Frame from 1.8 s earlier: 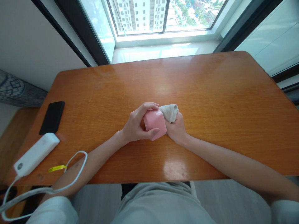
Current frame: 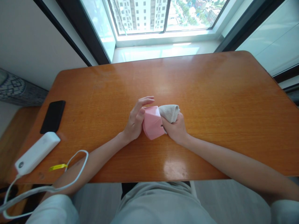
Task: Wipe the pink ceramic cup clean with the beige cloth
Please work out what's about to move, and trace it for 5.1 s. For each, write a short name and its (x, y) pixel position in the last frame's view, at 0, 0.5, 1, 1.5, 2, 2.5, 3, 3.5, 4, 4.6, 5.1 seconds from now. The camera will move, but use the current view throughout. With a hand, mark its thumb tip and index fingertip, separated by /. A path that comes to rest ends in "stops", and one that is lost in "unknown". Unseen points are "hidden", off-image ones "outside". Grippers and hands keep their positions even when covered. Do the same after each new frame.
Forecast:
pink faceted ceramic cup: (153, 123) (158, 121) (156, 121) (158, 118) (154, 121) (152, 124) (158, 119) (156, 121) (158, 120) (156, 122) (151, 127)
beige cloth: (170, 113) (171, 109) (173, 113) (173, 108) (172, 112) (170, 114) (173, 108) (172, 112) (173, 109) (173, 113) (171, 128)
left hand: (145, 111)/(154, 103) (161, 140)/(164, 115) (159, 127)/(158, 108) (161, 143)/(164, 113) (159, 130)/(157, 105) (145, 105)/(156, 107) (161, 136)/(164, 116) (158, 123)/(157, 108) (159, 144)/(165, 119) (161, 143)/(158, 108) (151, 127)/(160, 112)
right hand: (154, 117)/(162, 123) (157, 113)/(164, 118) (154, 116)/(165, 123) (158, 110)/(165, 117) (157, 116)/(164, 120) (156, 118)/(162, 123) (158, 110)/(165, 117) (155, 115)/(165, 122) (157, 111)/(165, 118) (155, 116)/(165, 123) (153, 131)/(158, 129)

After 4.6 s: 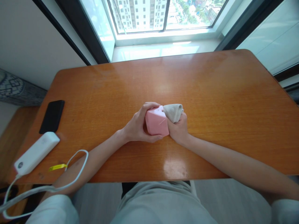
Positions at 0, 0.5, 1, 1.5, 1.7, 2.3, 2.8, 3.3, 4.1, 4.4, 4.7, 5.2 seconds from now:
pink faceted ceramic cup: (156, 122) (151, 126) (145, 123) (144, 123) (144, 121) (144, 113) (145, 111) (149, 127) (150, 121) (150, 103) (142, 91) (141, 94)
beige cloth: (173, 113) (171, 127) (160, 143) (158, 141) (159, 133) (164, 123) (182, 93) (158, 118) (159, 112) (157, 93) (146, 86) (146, 87)
left hand: (161, 142)/(159, 107) (151, 127)/(160, 112) (139, 111)/(159, 112) (138, 107)/(160, 111) (141, 109)/(156, 109) (135, 103)/(149, 100) (135, 101)/(146, 89) (153, 126)/(159, 117) (152, 116)/(155, 104) (159, 113)/(152, 89) (150, 89)/(145, 83) (151, 93)/(143, 89)
right hand: (155, 115)/(165, 123) (153, 131)/(158, 128) (152, 136)/(147, 137) (150, 130)/(148, 132) (153, 124)/(149, 117) (150, 125)/(153, 111) (174, 101)/(177, 93) (152, 130)/(151, 111) (156, 118)/(153, 100) (159, 97)/(156, 81) (150, 91)/(144, 73) (148, 94)/(141, 73)

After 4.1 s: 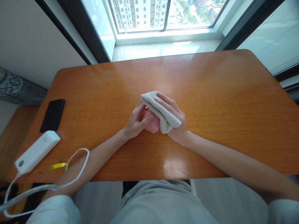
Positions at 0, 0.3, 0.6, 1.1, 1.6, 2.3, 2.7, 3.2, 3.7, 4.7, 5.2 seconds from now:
pink faceted ceramic cup: (151, 121) (151, 103) (143, 91) (142, 94) (147, 90) (148, 90) (147, 90) (146, 91) (145, 92) (147, 90) (148, 93)
beige cloth: (160, 111) (159, 92) (147, 85) (147, 86) (161, 83) (162, 81) (147, 92) (148, 92) (156, 87) (160, 83) (154, 87)
left hand: (153, 116)/(156, 103) (160, 113)/(153, 88) (151, 88)/(146, 83) (152, 92)/(144, 88) (147, 93)/(145, 81) (147, 93)/(145, 81) (151, 93)/(145, 87) (150, 94)/(145, 87) (148, 93)/(145, 83) (148, 93)/(146, 81) (153, 99)/(149, 86)
right hand: (157, 117)/(154, 99) (160, 97)/(157, 80) (151, 90)/(146, 73) (149, 93)/(142, 73) (152, 85)/(151, 74) (154, 83)/(152, 73) (144, 99)/(137, 84) (145, 98)/(140, 82) (151, 90)/(148, 74) (152, 86)/(151, 74) (154, 88)/(151, 75)

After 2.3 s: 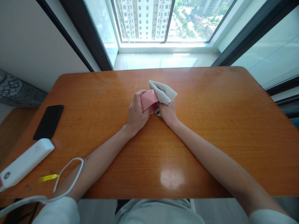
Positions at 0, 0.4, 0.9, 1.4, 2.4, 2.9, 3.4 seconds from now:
beige cloth: (163, 93) (148, 104) (149, 104) (157, 100) (162, 95) (156, 99) (150, 105)
left hand: (148, 104)/(147, 92) (152, 104)/(146, 97) (151, 105)/(146, 98) (149, 104)/(147, 94) (149, 104)/(147, 93) (153, 109)/(151, 97) unknown
right hand: (155, 95)/(153, 85) (145, 110)/(139, 96) (146, 109)/(142, 94) (152, 101)/(150, 87) (153, 97)/(153, 86) (155, 100)/(153, 88) (150, 104)/(145, 93)

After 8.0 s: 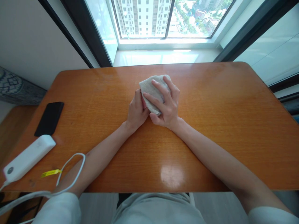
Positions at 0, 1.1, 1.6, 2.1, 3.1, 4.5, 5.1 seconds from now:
pink faceted ceramic cup: (145, 101) (154, 99) (148, 104) (147, 105) (152, 99) (155, 99) (156, 99)
beige cloth: (155, 93) (163, 91) (153, 94) (154, 94) (160, 92) (165, 92) (157, 95)
left hand: (153, 101)/(146, 94) (154, 104)/(149, 92) (153, 103)/(149, 92) (153, 102)/(149, 93) (154, 103)/(149, 93) (158, 105)/(151, 94) (154, 102)/(151, 94)
right hand: (145, 116)/(143, 95) (166, 88)/(155, 82) (149, 104)/(142, 90) (150, 106)/(142, 93) (161, 96)/(152, 85) (173, 88)/(158, 85) (147, 104)/(140, 95)

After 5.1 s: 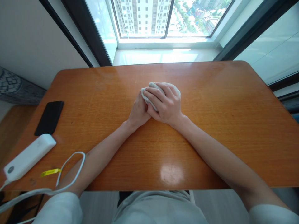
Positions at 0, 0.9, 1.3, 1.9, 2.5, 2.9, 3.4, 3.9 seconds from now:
beige cloth: (158, 94) (168, 90) (166, 91) (161, 92) (158, 92) (160, 92) (162, 91) (166, 91)
right hand: (147, 103)/(140, 94) (176, 84)/(162, 87) (173, 87)/(161, 85) (148, 102)/(141, 91) (155, 92)/(149, 87) (161, 87)/(153, 86) (165, 80)/(156, 86) (171, 79)/(159, 85)

